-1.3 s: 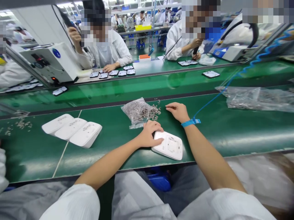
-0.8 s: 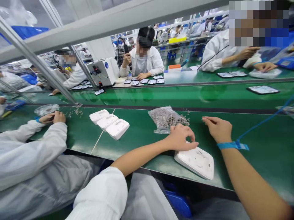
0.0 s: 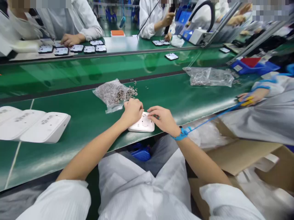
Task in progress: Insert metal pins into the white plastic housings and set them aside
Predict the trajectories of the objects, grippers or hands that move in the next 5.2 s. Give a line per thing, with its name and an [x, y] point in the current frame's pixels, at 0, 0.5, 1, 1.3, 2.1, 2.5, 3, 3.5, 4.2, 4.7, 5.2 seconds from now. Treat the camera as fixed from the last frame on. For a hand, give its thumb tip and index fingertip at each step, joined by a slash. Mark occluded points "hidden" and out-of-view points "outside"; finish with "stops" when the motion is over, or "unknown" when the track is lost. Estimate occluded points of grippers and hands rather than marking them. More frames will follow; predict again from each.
left hand: [141, 110]/[141, 112] [142, 110]/[141, 113] [142, 114]/[141, 113] [143, 115]/[141, 112] [142, 114]/[142, 112] [142, 114]/[141, 112] [142, 115]/[141, 112] [141, 113]/[141, 112] [141, 114]/[141, 112] [144, 115]/[141, 113] [142, 113]/[141, 113]
right hand: [149, 116]/[147, 117] [145, 116]/[145, 118] [144, 115]/[147, 114] [150, 119]/[145, 118] [148, 115]/[146, 118] [148, 114]/[146, 117] [148, 117]/[145, 119] [150, 116]/[147, 110] [151, 110]/[151, 108] [146, 88]/[144, 89] [149, 89]/[148, 91]

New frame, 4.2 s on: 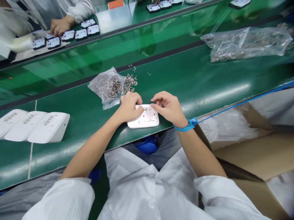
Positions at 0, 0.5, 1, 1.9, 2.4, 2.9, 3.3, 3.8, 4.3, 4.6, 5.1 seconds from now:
small metal pin: [149, 73] [147, 74] [148, 74] [151, 102] [151, 105] [151, 107] [151, 109] [149, 109] [151, 111] hidden hidden
left hand: [140, 109]/[139, 106] [144, 109]/[139, 108] [141, 108]/[140, 107] [147, 103]/[149, 104] [149, 105]/[148, 113] [153, 103]/[149, 109] [144, 100]/[145, 102] [144, 103]/[143, 107] [148, 109]/[143, 110] stops
right hand: [150, 104]/[151, 101] [147, 75]/[146, 76] [149, 76]/[147, 79] [148, 104]/[150, 106] [152, 108]/[157, 115] [155, 105]/[154, 106] [153, 108]/[152, 110] [152, 109]/[151, 112] [153, 112]/[151, 113] [155, 113]/[150, 114] [155, 113]/[153, 109]

